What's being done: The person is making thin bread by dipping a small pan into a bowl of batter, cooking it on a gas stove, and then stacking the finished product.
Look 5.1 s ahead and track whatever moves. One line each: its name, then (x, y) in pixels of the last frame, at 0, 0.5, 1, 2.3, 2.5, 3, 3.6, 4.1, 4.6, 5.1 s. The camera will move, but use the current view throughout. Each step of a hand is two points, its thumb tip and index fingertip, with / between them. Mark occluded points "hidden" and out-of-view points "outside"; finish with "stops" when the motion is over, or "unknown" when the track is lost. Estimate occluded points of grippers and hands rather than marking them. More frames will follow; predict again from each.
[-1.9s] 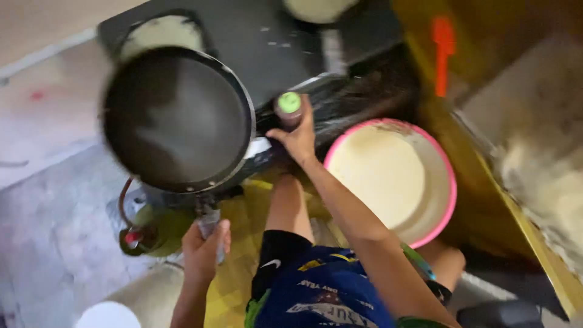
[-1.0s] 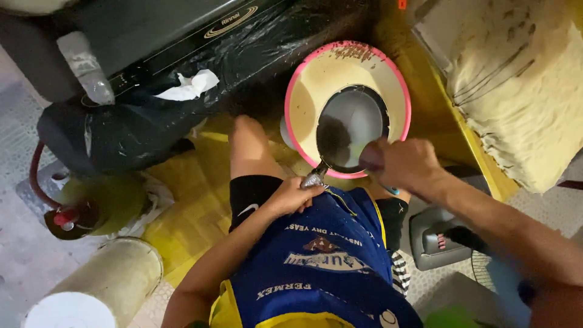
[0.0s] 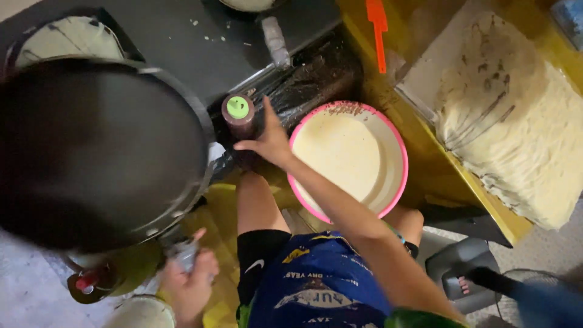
small black frying pan with wrapped handle: (100, 155) (327, 167) (349, 154) (369, 139) (368, 167) (381, 166) (351, 163) (351, 173) (347, 155) (329, 145)
small black frying pan with wrapped handle: (249, 3) (249, 3) (249, 3) (249, 3) (249, 3) (249, 3) (249, 3) (249, 3) (249, 3) outside
ladle with green handle: (374, 214) (366, 204) (405, 187) (381, 168) (388, 164) (417, 165) (398, 183) (365, 210) (369, 214) (386, 224)
left hand: (207, 254)/(204, 235) (302, 222)/(289, 235) (308, 199)/(288, 198) (342, 193)/(339, 207) (342, 189)/(331, 205) (339, 211)/(329, 219) (313, 204)/(294, 200) (297, 205)/(296, 208) (295, 191)/(289, 200) (310, 210)/(311, 198)
right hand: (236, 147)/(267, 97) (391, 220)/(393, 218) (446, 221)/(451, 209) (433, 226)/(432, 204) (423, 212)/(427, 193) (443, 220)/(452, 201) (423, 224)/(429, 212) (377, 230)/(384, 229) (376, 216)/(394, 203) (286, 18)/(268, 36)

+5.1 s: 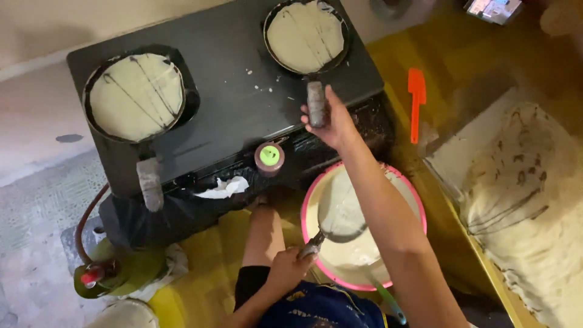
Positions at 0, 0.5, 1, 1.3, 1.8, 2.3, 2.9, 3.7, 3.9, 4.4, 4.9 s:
small black frying pan with wrapped handle: (344, 205) (309, 34) stops
small black frying pan with wrapped handle: (306, 36) (454, 39) (566, 142) outside outside (330, 131) (229, 187) (380, 259) (382, 259) (253, 182) (248, 188)
squeeze bottle with green cap: (270, 159) (270, 159) (270, 159) (270, 159) (270, 159) (280, 156) (291, 154) (408, 306) (428, 300) (356, 194) hidden
left hand: (313, 263)/(316, 252) (316, 92)/(319, 108) (310, 84)/(315, 101) (304, 110)/(321, 133) (349, 259)/(336, 268) (361, 248)/(346, 224) (239, 282)/(230, 280) (339, 307)/(319, 302) (341, 309)/(323, 304) (256, 273)/(251, 268) (249, 291)/(241, 291)
right hand: (327, 86)/(308, 96) (451, 133)/(451, 139) (518, 216)/(510, 215) (552, 190)/(581, 175) (569, 170)/outside (359, 217)/(327, 223) (294, 150)/(276, 149) (391, 316)/(408, 286) (429, 278)/(445, 285) (340, 201)/(364, 178) (321, 211)/(331, 196)

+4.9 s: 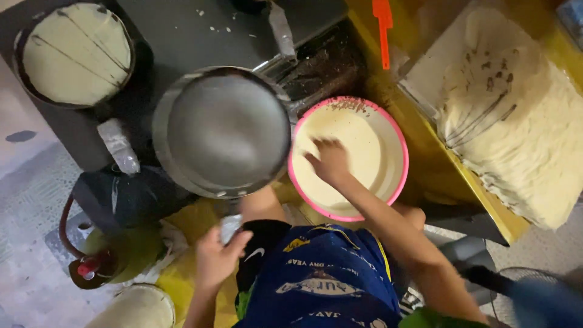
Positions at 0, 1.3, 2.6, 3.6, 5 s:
small black frying pan with wrapped handle: (223, 132) (341, 144) (360, 163) (353, 150) (366, 152)
ladle with green handle: hidden (384, 169) (394, 166) (410, 183) hidden
left hand: (247, 234)/(240, 237) (315, 182)/(305, 193) (343, 187)/(331, 197) (320, 196)/(298, 193) (304, 188)/(300, 192)
right hand: (304, 153)/(311, 137) (423, 215)/(427, 195) (420, 210)/(429, 195) (424, 219)/(435, 216) (156, 151)/(164, 158)

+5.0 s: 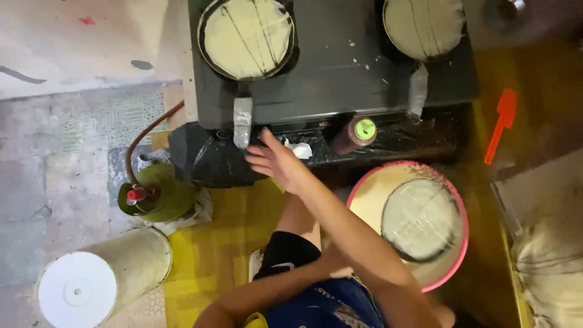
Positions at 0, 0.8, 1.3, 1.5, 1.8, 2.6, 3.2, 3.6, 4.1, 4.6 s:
small black frying pan with wrapped handle: (421, 220) (247, 33) (249, 42) stops
small black frying pan with wrapped handle: (247, 36) (416, 87) (572, 208) outside outside (338, 91) (301, 128) (395, 217) (411, 234) (288, 110)
squeeze bottle with green cap: (355, 135) (355, 135) (355, 135) (355, 135) (355, 135) (381, 135) (402, 134) (424, 264) (450, 288) (406, 151)
left hand: (344, 221)/(339, 224) (251, 93)/(256, 108) (228, 147)/(263, 176) (266, 186)/(276, 206) (290, 203)/(292, 218) (370, 221)/(361, 206) (285, 221)/(280, 228) (350, 264)/(333, 267) (364, 274)/(348, 275) (286, 215)/(275, 222)
right hand: (267, 129)/(259, 136) (438, 195)/(432, 222) (532, 287)/(525, 282) outside outside (369, 201)/(358, 207) (375, 142)/(398, 129) (412, 279)/(427, 248) (439, 299)/(460, 285) (375, 158)/(409, 144)

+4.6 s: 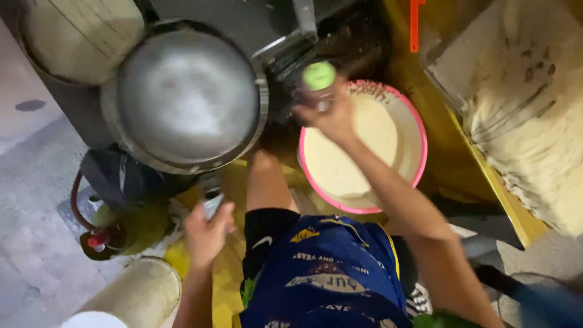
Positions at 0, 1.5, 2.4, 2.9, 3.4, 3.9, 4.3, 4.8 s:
small black frying pan with wrapped handle: (185, 97) (412, 177) (352, 151) (368, 153) (358, 138) (393, 148) (400, 174) (408, 174)
squeeze bottle with green cap: (318, 88) (262, 82) stops
ladle with green handle: (388, 215) (388, 215) (427, 193) (399, 178) (416, 152) (407, 168) (414, 168) (425, 169)
left hand: (230, 206)/(224, 218) (354, 237)/(334, 243) (307, 193)/(286, 195) (326, 180)/(316, 195) (315, 185)/(316, 203) (350, 184)/(343, 199) (354, 203)/(336, 208) (349, 211)/(339, 218)
right hand: (293, 109)/(319, 78) (448, 287)/(445, 297) (464, 227)/(463, 214) (442, 232)/(442, 209) (457, 213)/(460, 192) (446, 227)/(447, 208) (437, 223)/(448, 204) (450, 228)/(461, 212)

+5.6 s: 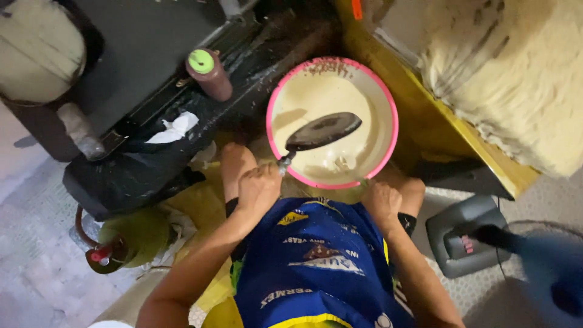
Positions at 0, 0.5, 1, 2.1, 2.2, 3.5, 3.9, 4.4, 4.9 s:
small black frying pan with wrapped handle: hidden outside outside outside outside (154, 70) (115, 126) (311, 145) (334, 150)
small black frying pan with wrapped handle: (323, 131) (309, 105) outside outside outside outside outside hidden hidden
squeeze bottle with green cap: (209, 75) (209, 75) (209, 75) (209, 75) (209, 75) hidden (211, 70) (350, 173) (388, 171)
ladle with green handle: (353, 173) (366, 186) stops
left hand: (276, 171)/(272, 174) (277, 159)/(266, 159) (268, 78)/(270, 102) (286, 117)/(307, 136) (283, 132)/(302, 151) (245, 167)/(235, 160) (172, 215)/(176, 222) (285, 206)/(276, 217) (303, 207)/(295, 216)
right hand: (366, 189)/(369, 187) (366, 113)/(361, 88) outside (516, 38)/outside (514, 27)/outside (235, 140)/(242, 174) (190, 91)/(217, 60) (342, 191)/(350, 158) (386, 179)/(396, 154)

